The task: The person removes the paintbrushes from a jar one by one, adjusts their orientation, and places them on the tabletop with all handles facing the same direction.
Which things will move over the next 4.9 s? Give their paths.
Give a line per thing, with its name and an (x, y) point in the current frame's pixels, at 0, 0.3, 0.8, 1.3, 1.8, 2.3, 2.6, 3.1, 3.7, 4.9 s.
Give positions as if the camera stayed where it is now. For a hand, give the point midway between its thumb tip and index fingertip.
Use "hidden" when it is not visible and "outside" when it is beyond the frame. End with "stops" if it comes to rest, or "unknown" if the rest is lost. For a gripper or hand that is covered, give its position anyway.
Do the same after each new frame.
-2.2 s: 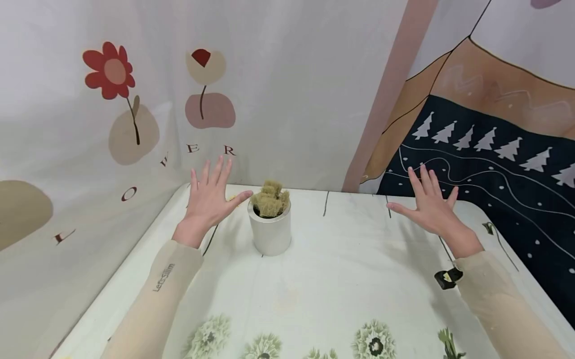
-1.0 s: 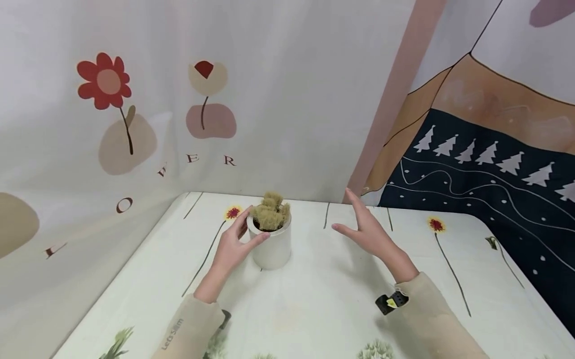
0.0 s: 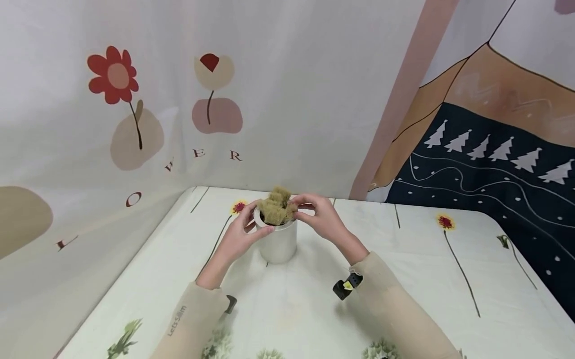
paintbrush with orange handle: (291, 209) (288, 205) (293, 198) (307, 179) (324, 178) (338, 190) (340, 194) (339, 206) (334, 222) (331, 238)
right hand: (282, 210) (282, 206) (297, 181) (313, 156) (331, 151) (341, 162) (343, 168) (339, 181) (334, 195) (328, 214)

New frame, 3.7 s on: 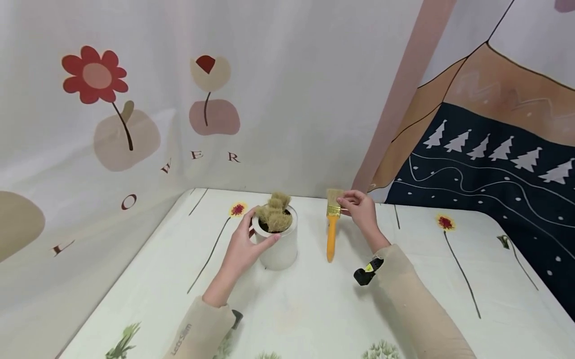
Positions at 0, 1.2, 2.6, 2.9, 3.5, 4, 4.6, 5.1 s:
paintbrush with orange handle: (332, 223) (328, 235) (326, 254) stops
right hand: (332, 196) (327, 215) (335, 211) (333, 212) (326, 211) (320, 210) (314, 211) (307, 214)

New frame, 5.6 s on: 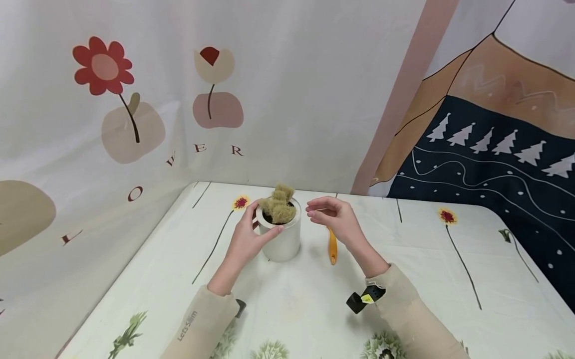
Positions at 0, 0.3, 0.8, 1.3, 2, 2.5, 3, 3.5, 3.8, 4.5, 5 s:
paintbrush with orange handle: hidden hidden (282, 214) (282, 214) (281, 213) (281, 211) (283, 209) (284, 204) (290, 199) (312, 175) (331, 178)
right hand: (301, 209) (296, 209) (286, 211) (281, 213) (281, 211) (283, 207) (285, 199) (289, 189) (296, 180) (327, 148) (347, 151)

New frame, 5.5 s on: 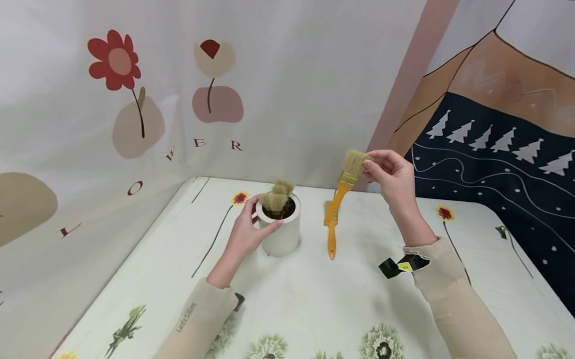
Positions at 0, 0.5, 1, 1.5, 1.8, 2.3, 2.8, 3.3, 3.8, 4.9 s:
paintbrush with orange handle: (345, 185) hidden (355, 193) (356, 203) (356, 205) (357, 211) (355, 216) (356, 221) (355, 224) (355, 230)
right hand: (358, 159) (360, 167) (360, 173) (362, 180) (361, 182) (360, 187) (354, 192) (353, 197) (351, 201) (356, 196)

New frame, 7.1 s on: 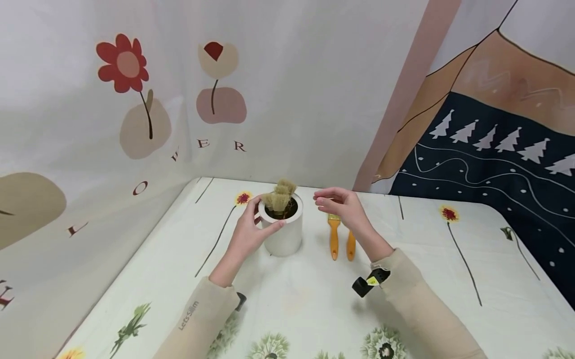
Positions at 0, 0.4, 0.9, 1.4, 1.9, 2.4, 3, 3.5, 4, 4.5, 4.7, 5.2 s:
narrow paintbrush with orange handle: hidden (280, 202) (280, 204) (281, 201) (299, 186) (333, 178) (357, 186) (369, 191) (375, 202) (377, 210) (377, 213) (376, 218)
right hand: (309, 197) (290, 198) (273, 201) (278, 194) (305, 163) (344, 148) (365, 156) (375, 164) (381, 175) (384, 183) (384, 185) (381, 192)

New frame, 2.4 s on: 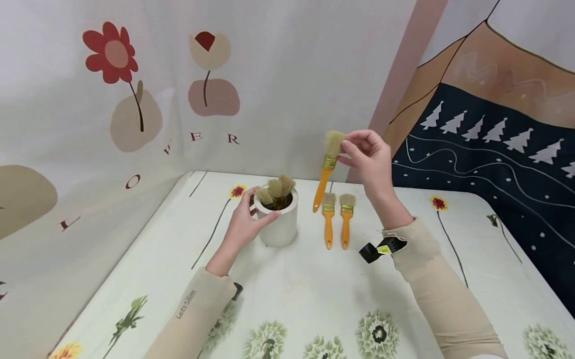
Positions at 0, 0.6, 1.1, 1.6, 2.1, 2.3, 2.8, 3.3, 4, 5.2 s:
narrow paintbrush with orange handle: (327, 170) (351, 177) (363, 182) (368, 193) (370, 201) (370, 204) (369, 209) (367, 213) (364, 220) (363, 222)
right hand: (337, 140) (359, 148) (368, 156) (374, 167) (376, 175) (376, 177) (374, 183) (371, 189) (365, 196) (365, 198)

